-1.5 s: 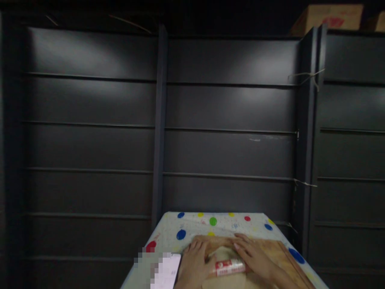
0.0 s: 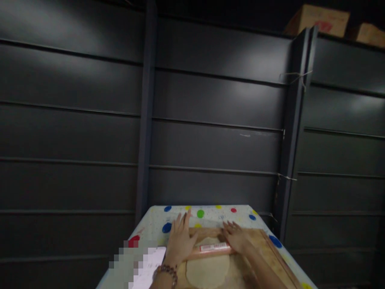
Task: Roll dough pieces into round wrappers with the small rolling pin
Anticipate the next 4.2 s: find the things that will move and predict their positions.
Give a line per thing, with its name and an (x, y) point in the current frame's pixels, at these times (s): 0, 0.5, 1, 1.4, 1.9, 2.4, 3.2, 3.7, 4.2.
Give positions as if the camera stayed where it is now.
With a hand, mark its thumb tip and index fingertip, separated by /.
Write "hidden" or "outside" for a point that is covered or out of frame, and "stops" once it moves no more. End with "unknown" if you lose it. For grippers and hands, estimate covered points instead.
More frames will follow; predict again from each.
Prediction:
small wooden rolling pin with red label: (210, 250) (209, 247) (211, 254) (211, 263) (210, 262) (212, 273) (211, 257) (213, 266) (215, 280)
left hand: (194, 233)/(190, 212) (189, 223)/(187, 208) unknown
right hand: (226, 238)/(221, 231) (223, 225)/(222, 222) (226, 242)/(219, 235) (229, 256)/(222, 242) (208, 247)/(202, 237) (211, 268)/(201, 254) (208, 238)/(208, 228) (211, 254)/(205, 245) (216, 266)/(206, 249)

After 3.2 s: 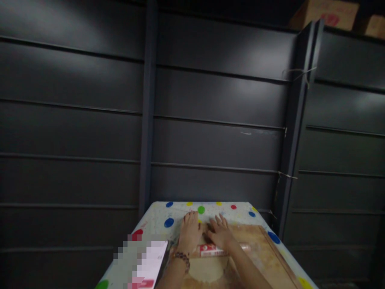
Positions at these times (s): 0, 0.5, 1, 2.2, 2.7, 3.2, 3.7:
small wooden rolling pin with red label: (211, 250) (213, 259) (214, 273) (214, 269) (214, 270) (213, 256) (211, 248)
right hand: (208, 233)/(208, 223) (210, 248)/(205, 239) (215, 259)/(206, 243) (217, 257)/(209, 242) (216, 256)/(210, 242) (212, 236)/(210, 225) (211, 220)/(211, 214)

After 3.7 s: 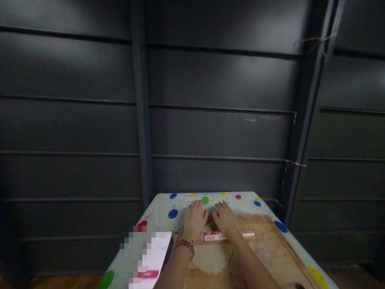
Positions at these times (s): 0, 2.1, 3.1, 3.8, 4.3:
small wooden rolling pin with red label: (215, 238) (239, 209) (239, 209) (227, 221) (226, 219)
right hand: (215, 211)/(214, 205) (237, 212)/(237, 203) (237, 211)/(237, 203) (223, 224)/(221, 216) (222, 224)/(221, 216)

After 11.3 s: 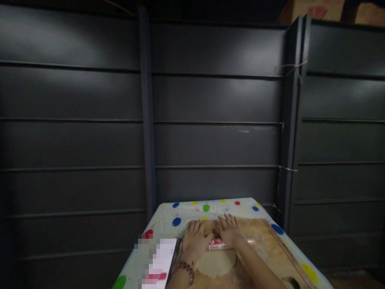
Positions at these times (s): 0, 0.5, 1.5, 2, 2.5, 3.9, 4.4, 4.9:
small wooden rolling pin with red label: (218, 244) (219, 253) (217, 240) (218, 246) (220, 254) (219, 247) (219, 247) (219, 258)
right hand: (220, 230)/(217, 224) (223, 240)/(217, 232) (220, 218)/(222, 208) (217, 228)/(216, 220) unknown

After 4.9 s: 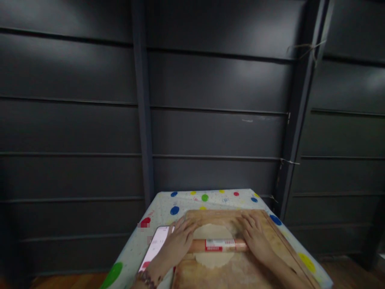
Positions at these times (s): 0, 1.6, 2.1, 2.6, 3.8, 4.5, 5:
small wooden rolling pin with red label: (217, 246) hidden (219, 252) (211, 253) (211, 244) (211, 246) (212, 247)

